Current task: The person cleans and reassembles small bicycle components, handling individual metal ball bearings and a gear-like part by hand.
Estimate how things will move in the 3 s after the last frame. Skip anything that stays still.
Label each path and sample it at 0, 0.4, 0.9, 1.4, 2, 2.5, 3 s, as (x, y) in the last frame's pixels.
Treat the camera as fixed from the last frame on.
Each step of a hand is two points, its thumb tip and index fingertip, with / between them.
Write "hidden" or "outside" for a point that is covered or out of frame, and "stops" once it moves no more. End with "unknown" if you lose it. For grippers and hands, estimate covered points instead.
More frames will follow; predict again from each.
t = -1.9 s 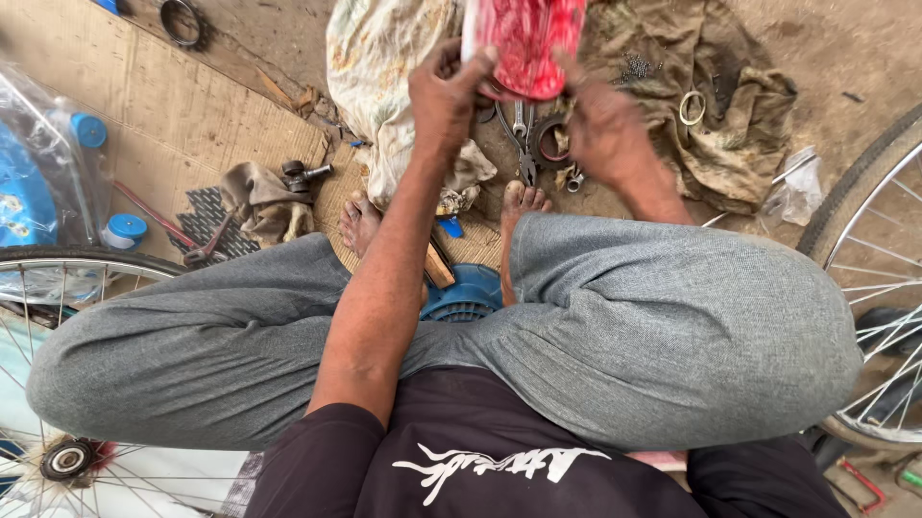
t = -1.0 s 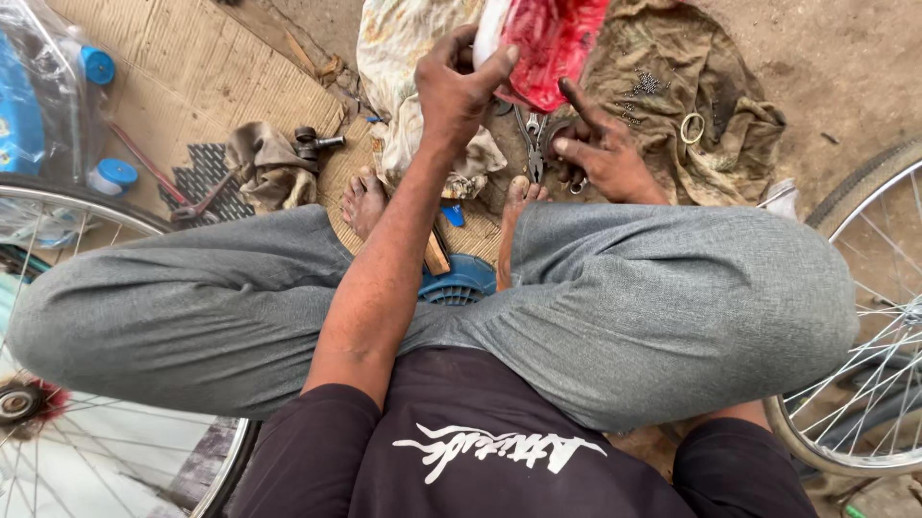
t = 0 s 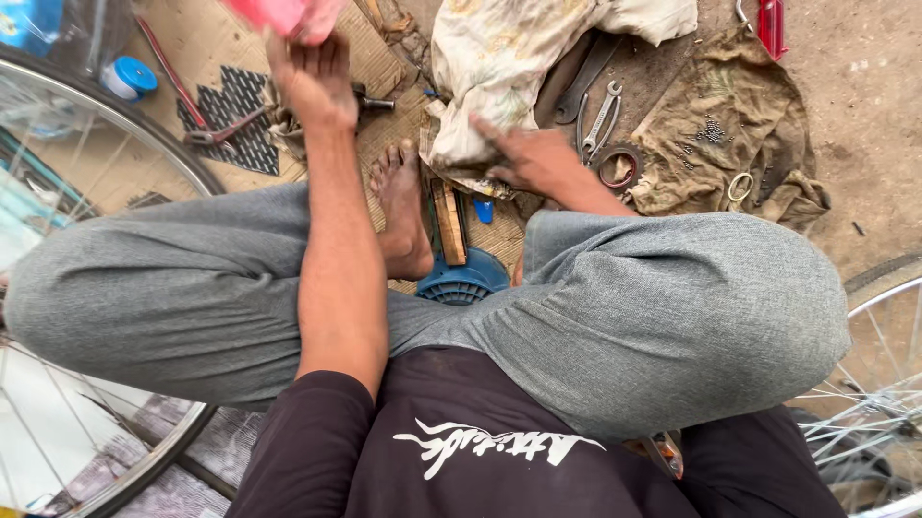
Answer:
red grease tub: (285, 14) outside stops
stained white rag: (511, 65) (481, 29) outside outside outside outside outside
left hand: (268, 36)/(305, 18) outside outside outside outside (570, 91)/(575, 74) (612, 145)/(624, 130)
right hand: (506, 172)/(487, 125) (470, 112)/(459, 67) (442, 59)/(448, 61) (505, 59)/(507, 30) (541, 178)/(546, 171) (693, 218)/(707, 214) (711, 226)/(721, 231)

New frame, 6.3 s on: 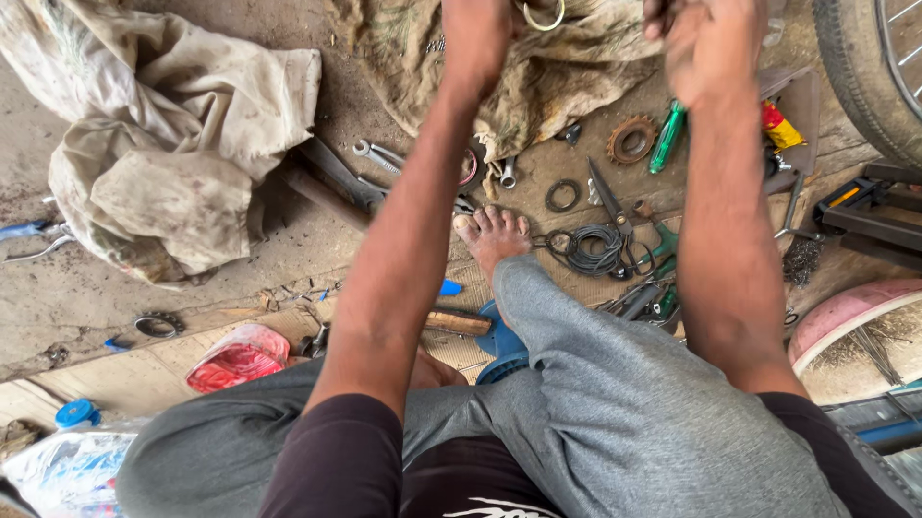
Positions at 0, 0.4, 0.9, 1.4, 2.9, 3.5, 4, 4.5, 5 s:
dirty brown rag: (533, 69) (533, 69) (533, 69) (533, 69) (533, 69) (533, 69) (533, 69) (504, 88) (490, 86)
dark freewheel sprocket with red center: (467, 167) (467, 167) (467, 167) (467, 167) (458, 178) (438, 202) (435, 195) stops
left hand: (519, 8)/(532, 14) (618, 188)/(614, 171) (453, 159)/(444, 152) (447, 167)/(428, 160) (445, 185)/(421, 166) (422, 199)/(407, 182) (398, 59)/(366, 55) (379, 19)/(367, 12) (399, 29)/(397, 28)
right hand: outside (583, 130)/(576, 139) (579, 171)/(577, 158) (564, 21)/(556, 3) (542, 151)/(537, 135) (501, 147)/(499, 140) (510, 139)/(506, 130) unknown

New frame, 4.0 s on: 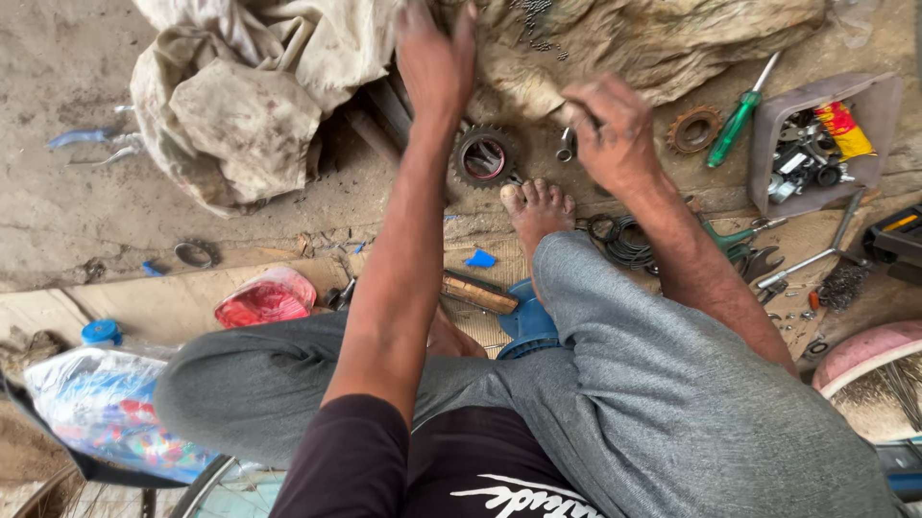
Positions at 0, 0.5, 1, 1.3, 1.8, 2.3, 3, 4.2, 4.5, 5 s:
dirty brown rag: (634, 43) (591, 38) (584, 31) (594, 27) (617, 54) (624, 26) (611, 49) (609, 26) (602, 12) (588, 17)
bunch of steel ball bearings: (534, 9) (534, 9) outside (536, 29) (539, 38) (541, 45) (523, 24) hidden hidden hidden
left hand: (464, 16)/(432, 9) outside outside (475, 9)/(468, 6) (500, 103)/(503, 99) outside (514, 65)/(469, 63) (517, 46)/(514, 14) (529, 39)/(531, 11) (569, 47)/outside

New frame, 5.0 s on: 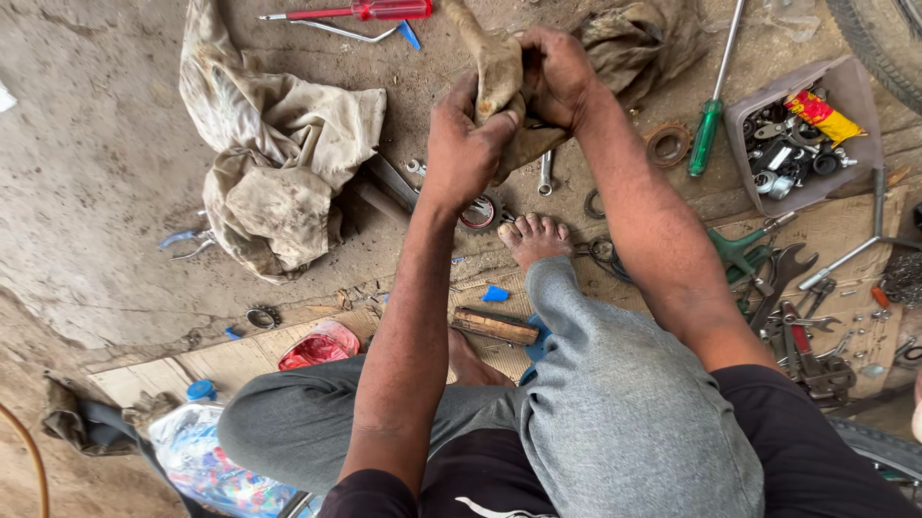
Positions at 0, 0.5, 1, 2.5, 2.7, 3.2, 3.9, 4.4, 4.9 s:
dirty brown rag: (526, 89) (510, 79) (489, 77) (442, 183) stops
bunch of steel ball bearings: hidden (527, 62) (567, 33) hidden hidden hidden hidden hidden hidden
left hand: (511, 117)/(506, 72) (494, 123)/(477, 67) (420, 126)/(379, 80) (229, 336)/(288, 287) (258, 316)/(312, 272) (320, 349)/(363, 319) (393, 430)/(401, 401) (431, 357)/(464, 315) (363, 343)/(450, 396)
right hand: (520, 39)/(502, 46) (530, 26)/(512, 33) outside/(563, 6) (225, 429)/(250, 419) (250, 471)/(251, 469) (262, 480)/(226, 511) (335, 488)/(325, 479) outside (307, 509)/(272, 438)

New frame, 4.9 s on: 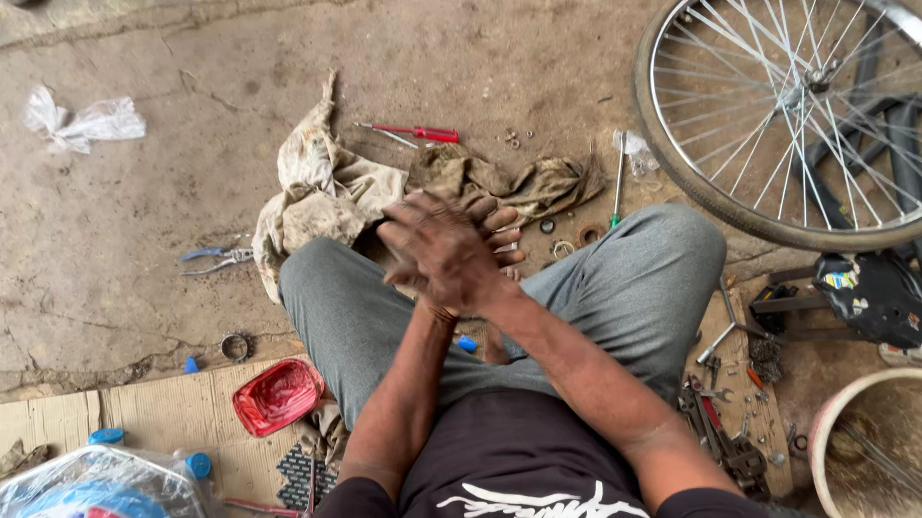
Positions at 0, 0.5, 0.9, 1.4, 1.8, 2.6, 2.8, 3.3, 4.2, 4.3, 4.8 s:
bunch of steel ball bearings: hidden hidden (464, 268) (449, 278) (445, 255) (451, 273) (434, 256) (430, 230) (436, 245) (440, 252) (444, 254)
left hand: (439, 203)/(491, 198) (427, 235)/(470, 216) (432, 225)/(476, 209) (414, 236)/(454, 212) (410, 216)/(443, 195) (436, 242)/(468, 224) (415, 239)/(448, 222) (414, 224)/(443, 209) (423, 219)/(458, 205) (428, 218)/(463, 205) (410, 218)/(444, 195)
right hand: (387, 282)/(386, 226) (400, 331)/(376, 270) (517, 210)/(498, 213) (472, 214)/(489, 195) (532, 191)/(500, 201) (609, 94)/(608, 89) (538, 106)/(539, 103) (514, 99)/(521, 91) (544, 112)/(547, 104) (553, 120)/(563, 110) (500, 158)/(503, 144)

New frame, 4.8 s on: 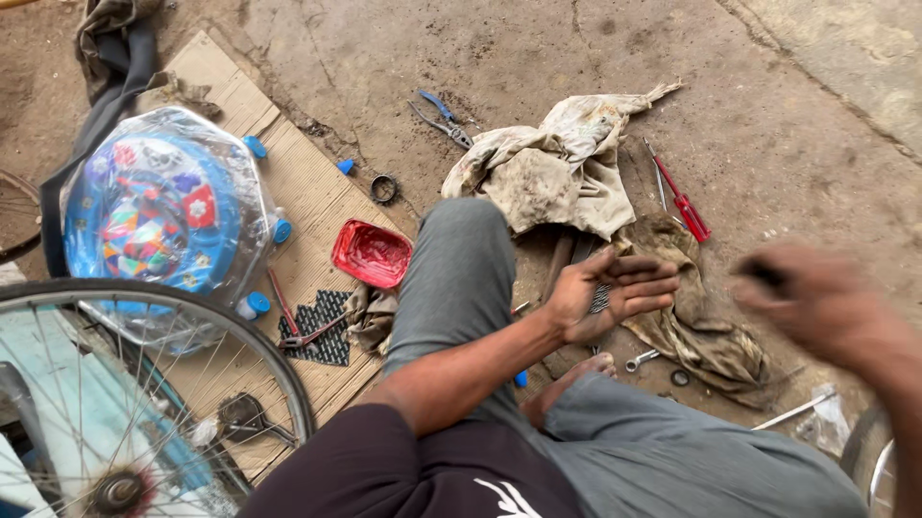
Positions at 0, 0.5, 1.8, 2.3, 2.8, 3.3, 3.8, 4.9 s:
bunch of steel ball bearings: (599, 298) (593, 295) hidden hidden (631, 321) (654, 329) (673, 336) (697, 324)
dark freewheel sprocket with red center: (588, 308) (588, 308) (588, 308) (588, 308) (588, 308) (588, 308) (588, 308) (612, 282)
left hand: (609, 244)/(657, 262) (599, 245)/(640, 255) (590, 303)/(615, 303) (625, 295)/(639, 279) (660, 287)/(693, 305) (741, 432)/(759, 383) unknown
right hand: (737, 291)/(752, 281) (603, 300)/(609, 288) (663, 253)/(684, 213) (649, 280)/(661, 250) (689, 322)/(685, 308) (734, 339)/(727, 328) (698, 330)/(687, 321) (714, 322)/(704, 308)

